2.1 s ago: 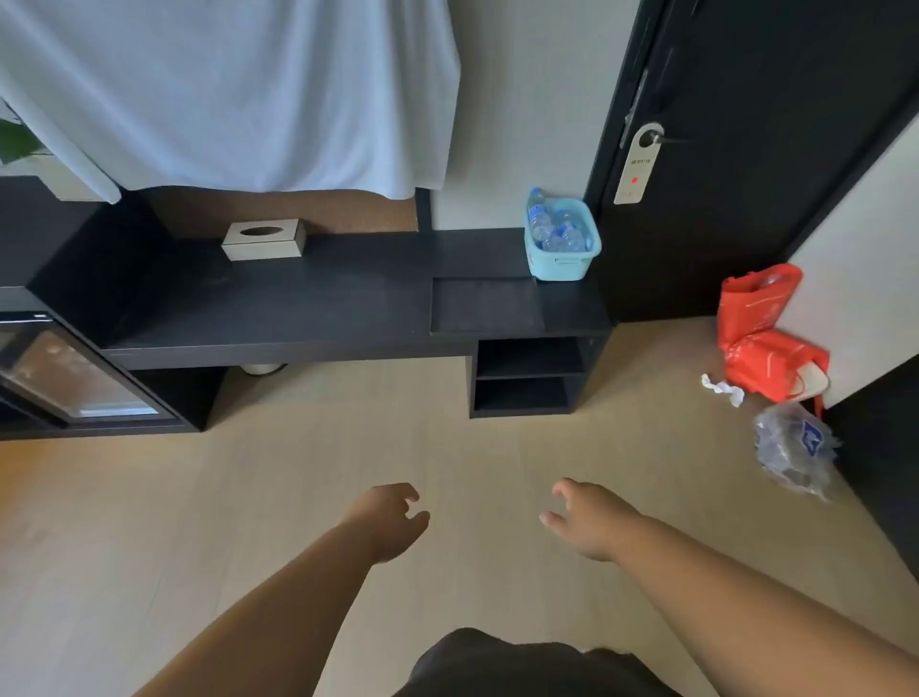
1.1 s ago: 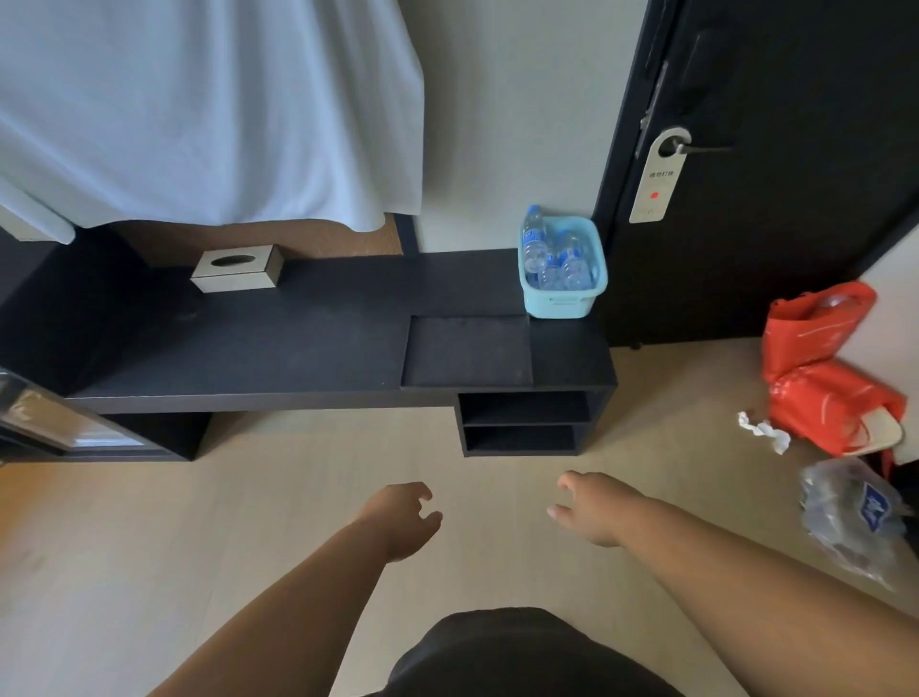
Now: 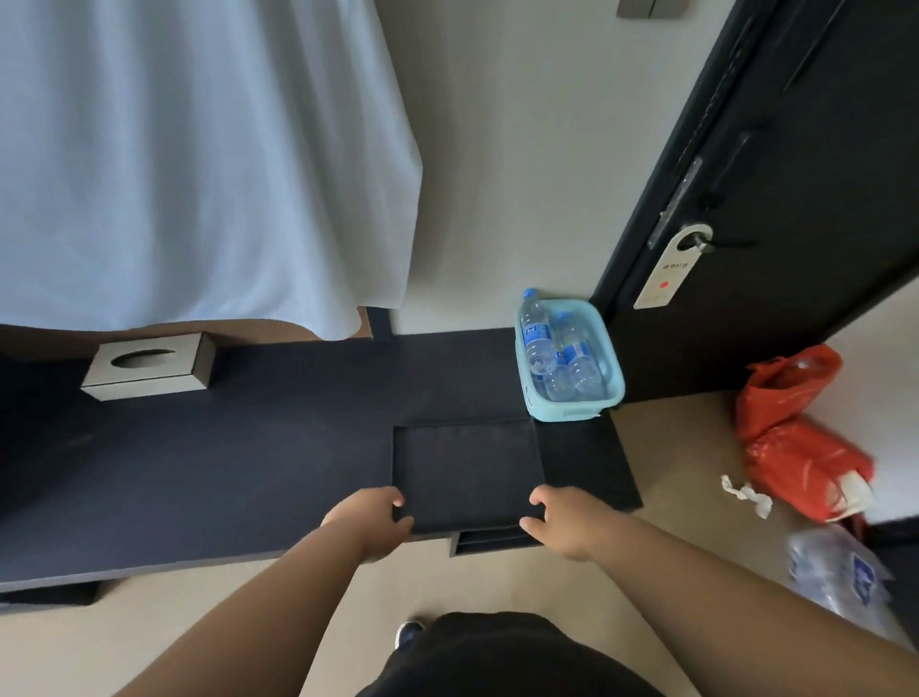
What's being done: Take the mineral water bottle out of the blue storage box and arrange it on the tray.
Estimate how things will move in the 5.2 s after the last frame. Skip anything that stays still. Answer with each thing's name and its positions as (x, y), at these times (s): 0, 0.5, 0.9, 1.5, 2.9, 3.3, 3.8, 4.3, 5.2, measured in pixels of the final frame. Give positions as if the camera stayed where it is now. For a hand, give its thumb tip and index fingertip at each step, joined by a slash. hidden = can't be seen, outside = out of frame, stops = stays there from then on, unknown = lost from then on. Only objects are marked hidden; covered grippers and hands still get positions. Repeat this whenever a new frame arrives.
clear water bottle with blue cap: (537, 333) (537, 333) (537, 333) (537, 333) (535, 329) (534, 330) (544, 349) (526, 378) (421, 465)
clear water bottle with blue cap: (577, 356) (577, 356) (577, 356) (577, 356) (570, 350) (569, 353) (575, 360) (558, 382) (452, 467)
left hand: (409, 516)/(400, 505) (403, 470)/(393, 463) (449, 422)/(435, 421) (530, 388)/(515, 386) (550, 331)/(517, 331) (549, 330)/(519, 334) (559, 347)/(532, 356) (546, 374)/(514, 380) (437, 459)/(404, 464)
right hand: (524, 517)/(535, 499) (510, 475)/(520, 463) (549, 418)/(553, 410) (595, 379)/(597, 380) (566, 348)/(588, 347) (559, 347)/(582, 362) (561, 349)/(584, 367) (547, 375)/(559, 376) (431, 463)/(460, 459)

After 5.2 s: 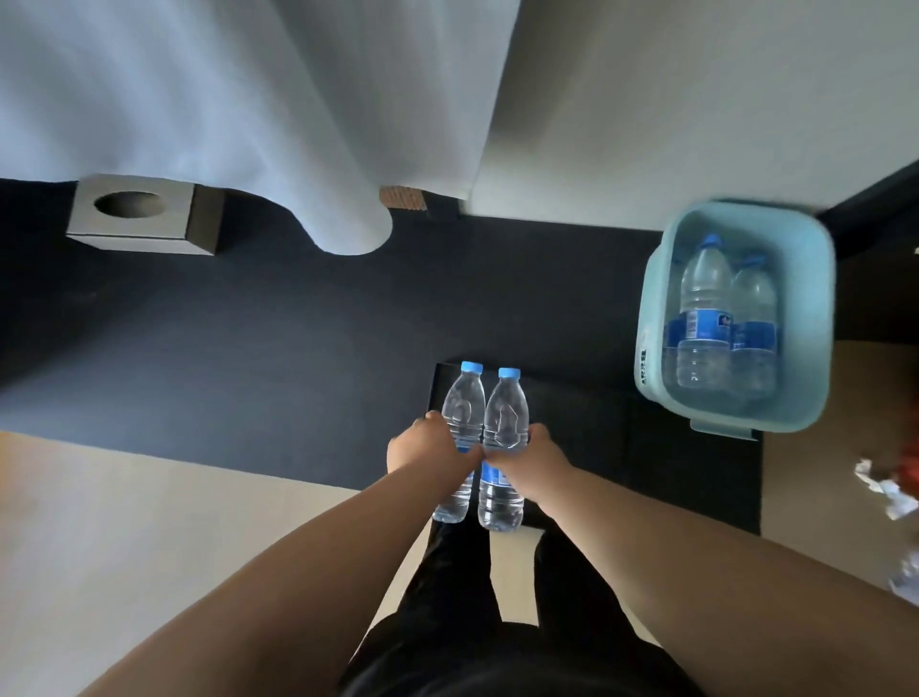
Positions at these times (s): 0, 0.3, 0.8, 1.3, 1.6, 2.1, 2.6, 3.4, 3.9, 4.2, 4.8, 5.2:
clear water bottle with blue cap: (459, 443) (449, 433) (447, 432) (454, 409) stops
clear water bottle with blue cap: (503, 450) (489, 438) (484, 435) (505, 389) stops
clear water bottle with blue cap: (705, 315) (705, 315) (705, 315) (705, 315) (705, 315) (705, 315) (705, 315) (697, 306) (695, 306) (708, 314) (728, 328) (717, 343)
clear water bottle with blue cap: (754, 329) (754, 329) (754, 329) (754, 329) (754, 329) (754, 329) (754, 329) (745, 314) (741, 314) (751, 316) (775, 340) (767, 344)
left hand: (483, 444)/(438, 433) (471, 436)/(427, 426) (457, 431)/(418, 425) (483, 399)/(455, 393) (548, 419)/(524, 403) (685, 384)/(654, 364) (733, 345)/(709, 323) (721, 324)/(660, 304) (712, 323)/(656, 310) (719, 333)/(674, 322) (749, 341)/(709, 333) (755, 353)/(699, 343)
right hand: (473, 450)/(516, 436) (460, 439)/(503, 430) (482, 441)/(505, 437) (533, 430)/(550, 406) (634, 423)/(649, 394) (786, 425)/(793, 407) (770, 349)/(781, 335) (740, 331)/(771, 315) (723, 323)/(767, 317) (723, 322)/(761, 325) (740, 341)/(775, 342) (726, 347)/(765, 342)

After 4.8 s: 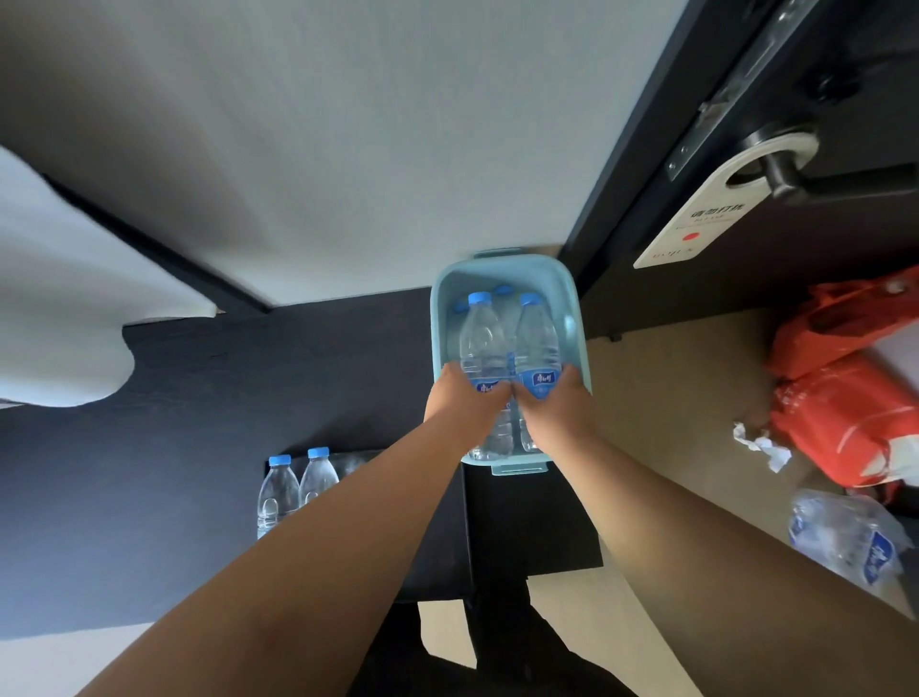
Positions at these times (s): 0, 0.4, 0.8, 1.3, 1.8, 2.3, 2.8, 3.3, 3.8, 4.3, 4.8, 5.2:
clear water bottle with blue cap: (485, 377) (446, 403) (382, 487) (376, 513) (374, 508) (360, 513) (357, 466) stops
clear water bottle with blue cap: (537, 374) (501, 387) (441, 468) (422, 508) (416, 502) (406, 508) (400, 477) stops
clear water bottle with blue cap: (458, 328) (458, 328) (458, 328) (458, 328) (458, 328) (458, 328) (458, 328) (458, 328) (458, 328) (458, 328) (458, 328) (482, 360)
clear water bottle with blue cap: (507, 313) (507, 313) (507, 313) (507, 313) (507, 313) (507, 313) (507, 313) (507, 313) (507, 313) (507, 313) (507, 313) (516, 350)
left hand: (505, 385)/(474, 383) (475, 408)/(439, 406) (400, 492)/(374, 490) (385, 520)/(352, 511) (379, 518)/(345, 513) (362, 526)/(345, 507) (361, 482)/(352, 469) (402, 474)/(392, 452) (450, 434)/(448, 413) (468, 392)/(470, 381) (490, 388)/(451, 354) (493, 377)/(457, 357)
right hand: (508, 382)/(543, 374) (470, 401)/(506, 387) (409, 484)/(444, 462) (389, 522)/(422, 502) (383, 515)/(416, 501) (387, 533)/(408, 520) (400, 489)/(422, 469) (488, 463)/(508, 440) (536, 422)/(551, 406) (523, 377)/(528, 359) (498, 373)/(525, 357) (500, 366)/(529, 363)

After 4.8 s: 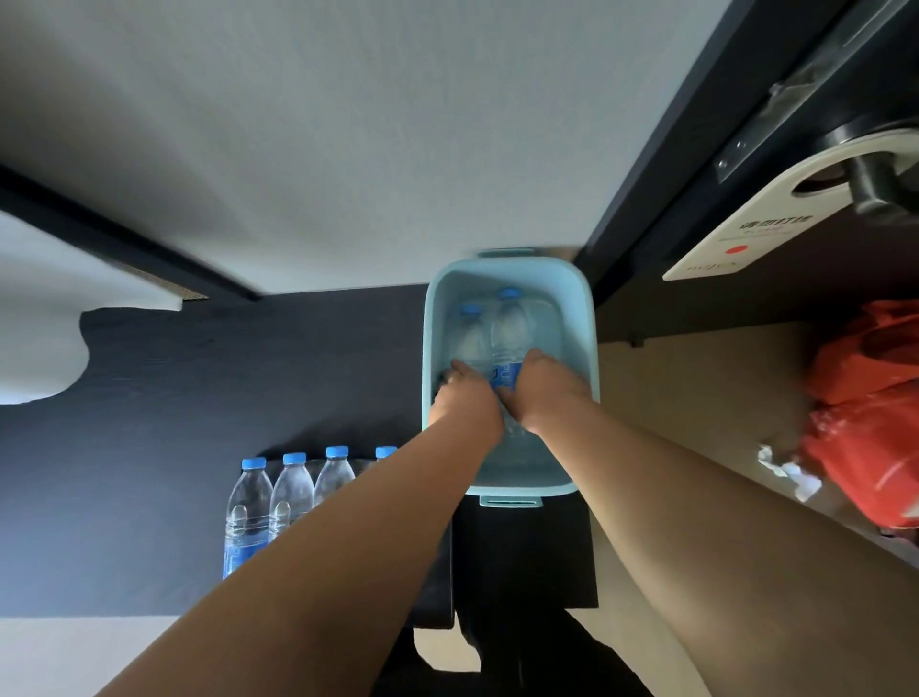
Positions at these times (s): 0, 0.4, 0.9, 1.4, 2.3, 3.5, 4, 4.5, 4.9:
clear water bottle with blue cap: (471, 365) (478, 375) (484, 388) (487, 396) (399, 455) (268, 540) (251, 538) (251, 540) (261, 538)
clear water bottle with blue cap: (511, 361) (520, 361) (521, 387) (529, 395) (462, 455) (414, 525) (419, 528) (418, 530) (430, 528)
left hand: (487, 403)/(447, 361) (491, 390)/(454, 363) (496, 421)/(471, 375) (506, 410)/(469, 406) (430, 480)/(385, 456) (281, 571)/(250, 531) (270, 563)/(237, 540) (259, 553)/(223, 525) (267, 556)/(243, 520)
right hand: (497, 386)/(530, 369) (500, 378)/(535, 376) (501, 409)/(538, 395) (507, 409)/(544, 404) (433, 470)/(476, 461) (396, 549)/(433, 538) (405, 550)/(444, 539) (409, 548)/(447, 537) (413, 534)/(458, 520)

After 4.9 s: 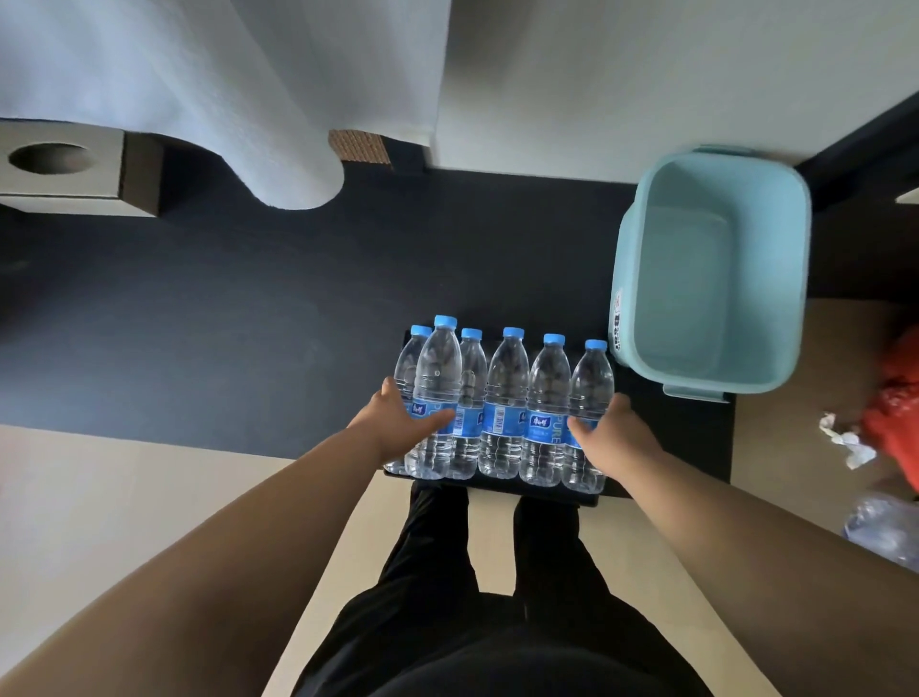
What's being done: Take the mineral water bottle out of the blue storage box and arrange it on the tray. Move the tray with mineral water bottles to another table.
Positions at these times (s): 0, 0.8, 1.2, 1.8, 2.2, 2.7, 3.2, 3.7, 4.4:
clear water bottle with blue cap: (406, 391) (406, 391) (405, 396) (391, 392) (358, 382) (280, 376) (221, 474) (150, 625) outside
clear water bottle with blue cap: (470, 404) (470, 404) (470, 404) (460, 398) (432, 393) (365, 401) (320, 488) (234, 627) outside
clear water bottle with blue cap: (505, 404) (505, 404) (506, 404) (498, 397) (477, 389) (425, 392) (391, 454) (294, 573) outside
clear water bottle with blue cap: (547, 410) (547, 410) (547, 410) (540, 402) (524, 397) (483, 405) (467, 465) (351, 584) outside
clear water bottle with blue cap: (435, 398) (435, 398) (436, 401) (424, 396) (393, 391) (317, 390) (260, 485) (181, 633) outside
clear water bottle with blue cap: (589, 415) (589, 415) (593, 417) (587, 407) (577, 399) (558, 397) (554, 408) (439, 485) outside
black rectangular tray: (500, 417) (500, 417) (499, 417) (490, 410) (470, 402) (429, 410) (406, 458) (328, 558) outside
left hand: (454, 412)/(401, 385) (435, 366)/(405, 392) (426, 361)/(405, 389) (413, 358)/(393, 381) (378, 348)/(363, 364) (277, 339)/(284, 354) (162, 458)/(222, 444) (5, 680)/(137, 613) outside
right hand: (574, 418)/(613, 414) (570, 383)/(598, 412) (570, 383)/(602, 407) (560, 379)/(605, 388) (543, 371)/(591, 377) (516, 367)/(593, 360) (489, 382)/(566, 347) (369, 474)/(452, 396) outside/(16, 524)

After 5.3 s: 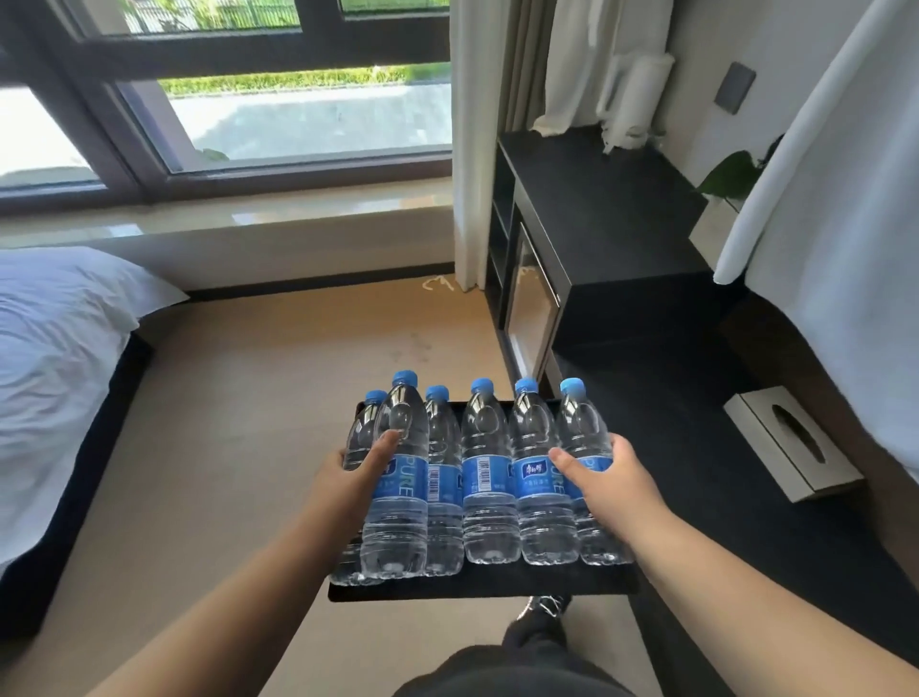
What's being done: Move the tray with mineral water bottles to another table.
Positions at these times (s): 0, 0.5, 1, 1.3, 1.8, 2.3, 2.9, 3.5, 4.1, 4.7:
clear water bottle with blue cap: (359, 480) (388, 378) (401, 306) (377, 263) (346, 201) (377, 173) (455, 140) (521, 135) (554, 135) (557, 140)
clear water bottle with blue cap: (444, 481) (457, 372) (459, 300) (430, 260) (394, 204) (419, 181) (488, 152) (544, 156) (562, 156) (565, 159)
clear water bottle with blue cap: (488, 473) (491, 360) (488, 289) (457, 251) (418, 200) (442, 179) (510, 154) (562, 163) (571, 166) (575, 166)
clear water bottle with blue cap: (540, 473) (532, 352) (522, 281) (488, 245) (445, 198) (466, 179) (532, 157) (580, 171) stops
clear water bottle with blue cap: (399, 476) (419, 372) (427, 300) (401, 259) (369, 202) (397, 175) (470, 145) (529, 144) (557, 144) (561, 149)
clear water bottle with blue cap: (589, 471) (570, 344) (554, 272) (517, 237) (470, 193) (490, 176) (554, 157) (599, 178) (586, 184) (590, 180)
black rectangular tray: (482, 497) (490, 378) (488, 304) (456, 264) (414, 211) (436, 189) (505, 161) (553, 169) (559, 167) (564, 168)
left hand: (395, 436)/(382, 452) (418, 326)/(400, 359) (427, 256)/(410, 298) (399, 220)/(388, 256) (366, 171)/(357, 194) (397, 138)/(390, 171) (475, 118)/(463, 139) (539, 121)/(528, 140) (573, 122)/(565, 145) (576, 119)/(565, 152)
right hand: (553, 449)/(596, 437) (538, 336)/(566, 330) (526, 266)/(553, 267) (493, 234)/(518, 237) (453, 189)/(479, 197) (475, 171)/(501, 184) (540, 151)/(566, 168) (590, 167)/(615, 193) (589, 184)/(603, 207) (590, 188)/(600, 204)

